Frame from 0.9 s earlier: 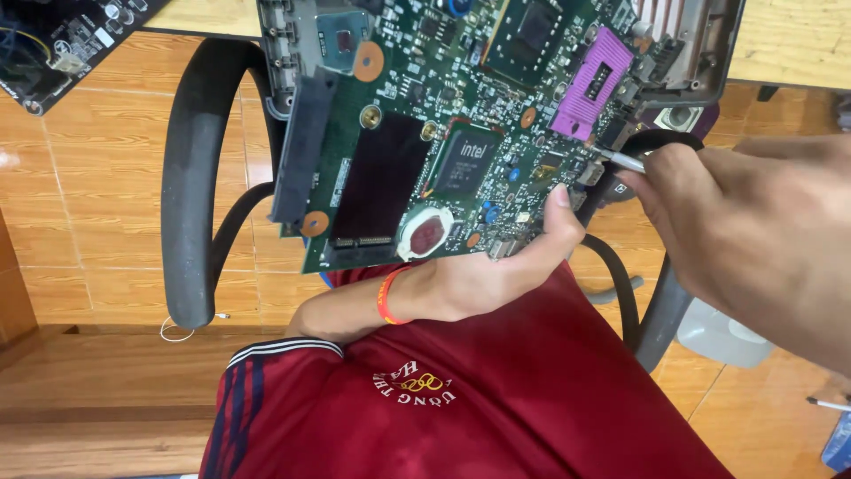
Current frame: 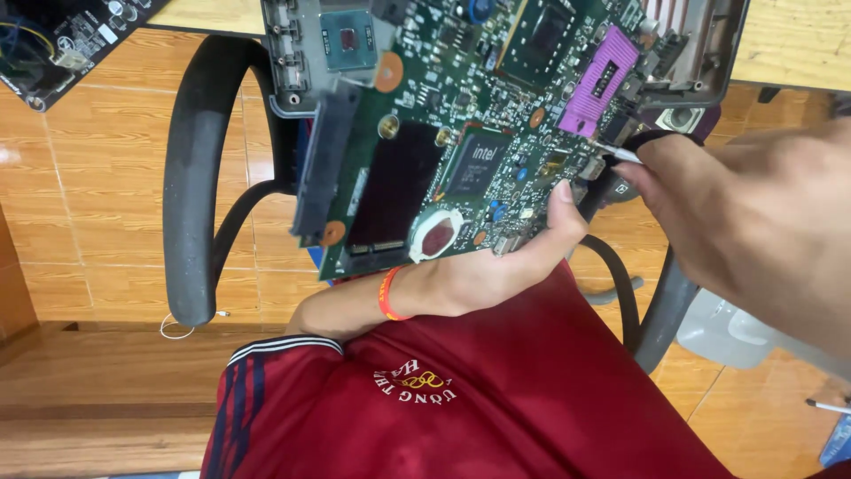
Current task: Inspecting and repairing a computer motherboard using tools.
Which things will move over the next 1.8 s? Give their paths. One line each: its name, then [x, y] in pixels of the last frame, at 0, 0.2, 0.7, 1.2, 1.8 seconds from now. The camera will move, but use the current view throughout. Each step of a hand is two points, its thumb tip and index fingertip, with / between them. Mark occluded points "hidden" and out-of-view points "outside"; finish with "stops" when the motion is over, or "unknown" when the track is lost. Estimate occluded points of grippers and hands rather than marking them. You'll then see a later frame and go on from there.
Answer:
green laptop motherboard with purple socket: [489, 106] [497, 115] outside outside outside
thin silver metal tool: [628, 156] [622, 154] [695, 106] [729, 73] [596, 107]
left hand: [546, 193]/[551, 175] [536, 181]/[540, 170] [531, 90]/[530, 77] [546, 36]/[691, 153] [491, 104]/[504, 81]
right hand: [637, 188]/[666, 179] [633, 166]/[659, 182] [670, 127]/[654, 136] [699, 85]/[685, 68] [624, 135]/[613, 84]

